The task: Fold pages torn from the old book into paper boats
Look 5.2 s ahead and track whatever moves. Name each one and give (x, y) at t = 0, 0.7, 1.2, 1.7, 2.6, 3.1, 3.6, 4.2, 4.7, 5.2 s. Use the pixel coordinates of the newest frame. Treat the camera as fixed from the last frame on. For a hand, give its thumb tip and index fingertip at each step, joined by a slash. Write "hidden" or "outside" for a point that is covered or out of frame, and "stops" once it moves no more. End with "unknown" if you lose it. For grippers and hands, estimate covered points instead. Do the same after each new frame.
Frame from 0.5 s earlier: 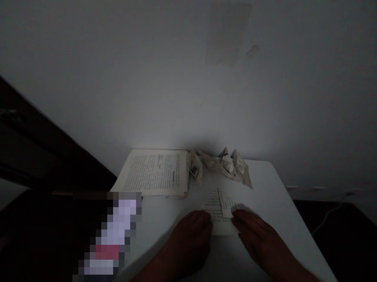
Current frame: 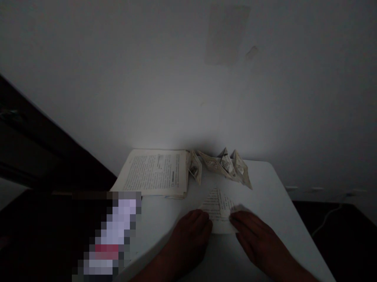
folded printed book page: (219, 213) (217, 206) (216, 204) (216, 203) (214, 204) (214, 203) (214, 200) (214, 203) (214, 204) (218, 199)
left hand: (206, 231)/(210, 231) (202, 219)/(202, 222) (202, 212)/(199, 214) (202, 210)/(199, 210) (199, 210)/(195, 210) (201, 211)/(203, 201) (223, 228)/(227, 220) (199, 226)/(210, 220) (192, 221)/(202, 218) (219, 212)/(217, 214)
right hand: (240, 232)/(230, 221) (239, 220)/(233, 220) (233, 210)/(233, 213) (231, 208)/(233, 211) (229, 208)/(236, 210) (229, 208)/(235, 210) (229, 209)/(236, 210) (229, 209)/(235, 209) (229, 208)/(237, 210) (226, 211)/(235, 209)

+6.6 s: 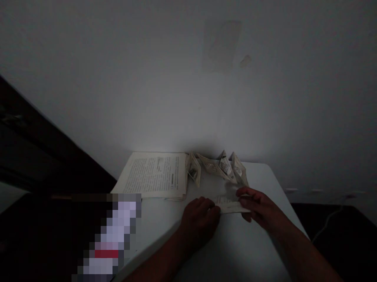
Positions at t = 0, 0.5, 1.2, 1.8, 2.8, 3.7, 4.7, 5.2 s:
folded printed book page: (223, 204) (221, 204) (213, 199) (217, 189) (207, 193) (205, 191) (203, 194) (202, 196)
left hand: (217, 213)/(218, 213) (214, 217)/(220, 213) (214, 216)/(220, 215) (222, 217)/(224, 220) (208, 198)/(213, 209) (208, 197)/(212, 209) (212, 202)/(212, 210) (215, 205)/(213, 213)
right hand: (241, 200)/(239, 197) (249, 202)/(240, 197) (241, 207)/(241, 198) (244, 204)/(247, 199) (239, 205)/(241, 200) (235, 205)/(230, 204) (230, 206)/(226, 208) (225, 209)/(230, 192)

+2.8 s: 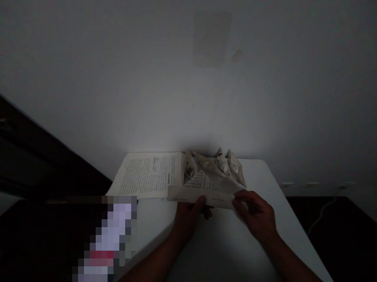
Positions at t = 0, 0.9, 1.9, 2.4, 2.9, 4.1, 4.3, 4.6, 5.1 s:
left hand: (204, 197)/(209, 207) (204, 195)/(209, 207) (208, 200)/(208, 209) (211, 203)/(209, 211) (212, 205)/(209, 207) (211, 204)/(208, 213) (211, 203)/(207, 215) (214, 206)/(212, 212) (216, 207)/(213, 213)
right hand: (235, 202)/(236, 197) (231, 202)/(226, 202) (226, 203)/(222, 205) (222, 206)/(226, 189) (227, 202)/(228, 195) (219, 208)/(219, 209) (219, 207)/(219, 210) (220, 206)/(218, 206) (218, 204)/(216, 207)

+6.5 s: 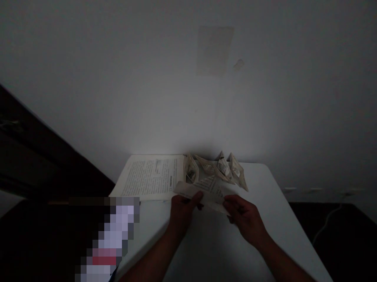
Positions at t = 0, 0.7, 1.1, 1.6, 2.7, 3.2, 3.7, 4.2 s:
folded printed book page: (207, 193) (223, 203) (228, 193) (228, 191) (228, 187) (225, 184) (213, 189) (211, 213)
left hand: (200, 193)/(200, 208) (203, 207)/(207, 214) (206, 208)/(205, 207) (217, 210)/(209, 211) (214, 209)/(218, 224) (217, 215)/(220, 225) (224, 229)/(223, 244) (189, 217)/(191, 212)
right hand: (225, 204)/(223, 203) (250, 201)/(244, 197) (250, 197)/(255, 183) (218, 210)/(216, 216) (222, 208)/(224, 218) (219, 212)/(224, 222) (221, 213)/(226, 225) (230, 225)/(243, 231)

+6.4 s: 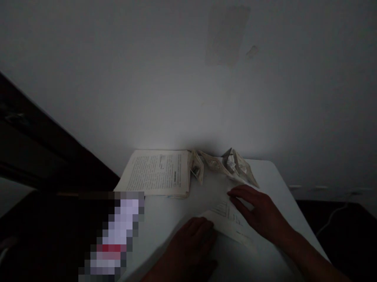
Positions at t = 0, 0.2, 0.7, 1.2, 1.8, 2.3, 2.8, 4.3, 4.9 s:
folded printed book page: (226, 220) (221, 218) (215, 205) (215, 206) (214, 207) (213, 207) (215, 204) stops
left hand: (216, 262)/(221, 239) (222, 268)/(225, 238) (222, 243)/(221, 220) (224, 246)/(221, 222) (208, 246)/(200, 219) (199, 231)/(193, 220) (210, 216)/(210, 215) (209, 220)/(217, 211) (228, 227)/(233, 216)
right hand: (233, 203)/(226, 199) (243, 239)/(236, 232) (235, 230)/(222, 217) (237, 241)/(222, 221) (239, 240)/(222, 221) (229, 234)/(221, 221) (219, 219)/(222, 218) (250, 221)/(252, 223) (246, 215)/(249, 221)

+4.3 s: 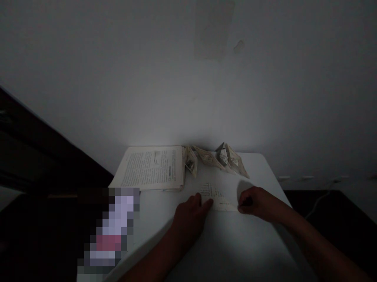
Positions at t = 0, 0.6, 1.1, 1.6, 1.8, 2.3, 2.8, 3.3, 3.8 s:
folded printed book page: (211, 197) (209, 195) (208, 195) (209, 195) (208, 195) (205, 197) (203, 203) stops
left hand: (203, 210)/(210, 202) (219, 215)/(225, 205) (222, 220)/(228, 207) (221, 220)/(227, 207) (221, 220)/(226, 207) (205, 219)/(212, 213) (189, 217)/(190, 221) (187, 212)/(186, 216) (188, 208)/(187, 211)
right hand: (240, 208)/(242, 210) (237, 203)/(239, 209) (228, 196)/(230, 200) (212, 183)/(214, 186) (207, 179)/(210, 182) (215, 206)/(211, 205) (210, 212)/(211, 208) (202, 212)/(210, 212) (202, 213)/(209, 212)

